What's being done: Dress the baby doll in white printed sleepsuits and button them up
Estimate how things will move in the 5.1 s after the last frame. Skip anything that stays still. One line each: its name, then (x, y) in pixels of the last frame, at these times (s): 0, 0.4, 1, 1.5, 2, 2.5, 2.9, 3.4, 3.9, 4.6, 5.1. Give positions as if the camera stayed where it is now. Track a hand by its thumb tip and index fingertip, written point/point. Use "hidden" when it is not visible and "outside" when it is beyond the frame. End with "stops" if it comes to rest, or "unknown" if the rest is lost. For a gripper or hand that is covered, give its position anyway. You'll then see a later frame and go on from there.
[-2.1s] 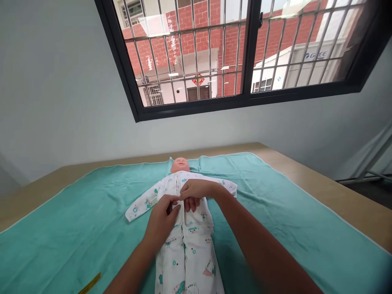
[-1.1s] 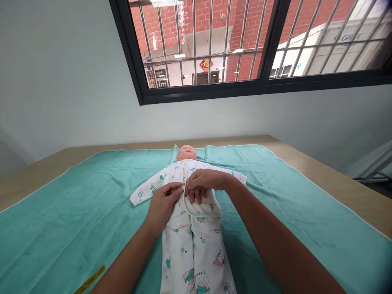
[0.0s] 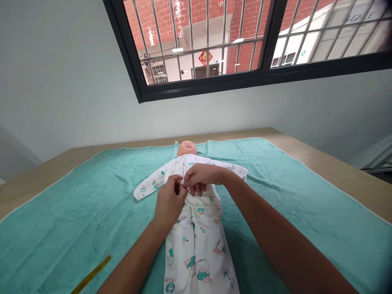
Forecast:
left hand: (182, 185)/(182, 179) (180, 184)/(181, 181) (182, 181)/(178, 175) (176, 173)/(178, 172) (186, 167)/(182, 170) (185, 161)/(182, 164) (188, 161)/(183, 166) (186, 161)/(184, 164) (187, 162)/(184, 165) (183, 165)/(186, 167) (185, 164)/(183, 166)
right hand: (187, 187)/(186, 191) (184, 184)/(189, 188) (185, 186)/(188, 186) (183, 161)/(190, 170) (188, 162)/(192, 169) (185, 160)/(190, 167) (186, 160)/(191, 168) (187, 162)/(189, 169) (186, 167)/(187, 166) (190, 167)/(188, 167) (186, 165)/(186, 166)

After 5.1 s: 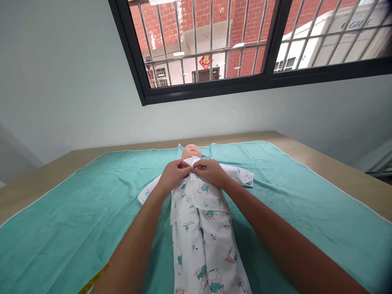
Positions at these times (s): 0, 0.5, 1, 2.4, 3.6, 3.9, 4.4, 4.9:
left hand: (192, 169)/(191, 171) (189, 169)/(188, 170) (191, 168)/(187, 163) (190, 157)/(190, 160) (186, 156)/(183, 156) (190, 158)/(190, 156) stops
right hand: (193, 170)/(193, 171) (192, 171)/(192, 171) (196, 169)/(191, 169) (194, 159)/(194, 162) (193, 156)/(196, 160) stops

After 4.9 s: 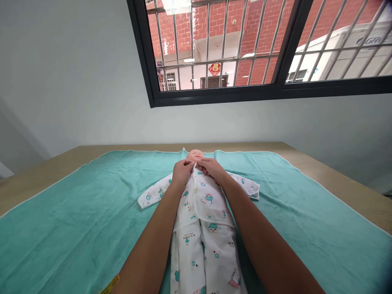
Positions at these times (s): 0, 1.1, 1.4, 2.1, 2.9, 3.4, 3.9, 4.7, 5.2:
left hand: (196, 163)/(196, 165) (196, 168)/(192, 164) (194, 166)/(189, 163) (195, 164)/(190, 162) (197, 166)/(195, 163) (195, 167)/(193, 162) (189, 170)/(190, 162) (155, 193)/(152, 190) (138, 193)/(142, 190)
right hand: (197, 163)/(200, 169) (200, 169)/(197, 163) (198, 168)/(197, 167) (198, 164)/(193, 166) (197, 166)/(196, 166) (197, 167)/(196, 170) (202, 164)/(197, 164) (236, 187)/(240, 183) (249, 180)/(247, 184)

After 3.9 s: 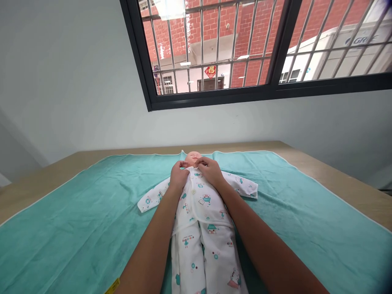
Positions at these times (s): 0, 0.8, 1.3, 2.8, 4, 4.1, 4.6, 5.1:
left hand: (188, 172)/(188, 164) (155, 196)/(151, 193) (137, 197)/(141, 194) (137, 194)/(137, 187) (193, 229)/(194, 228) (191, 224)/(193, 229) (186, 223)/(190, 227) (198, 228)/(200, 234)
right hand: (201, 166)/(195, 166) (235, 188)/(238, 183) (247, 180)/(245, 184) (258, 177)/(259, 180) (213, 228)/(211, 233) (215, 229)/(212, 234) (217, 229)/(215, 233) (212, 228)/(213, 233)

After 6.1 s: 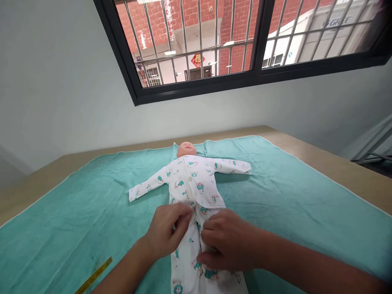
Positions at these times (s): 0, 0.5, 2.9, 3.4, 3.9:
white baby pants with teal print: (201, 243) (203, 254) (207, 257) (206, 244) (206, 244)
left hand: (189, 214)/(192, 216) outside/(199, 291) unknown
right hand: (201, 258)/(217, 249) outside outside (222, 157)/(220, 161) (221, 166)/(217, 165)

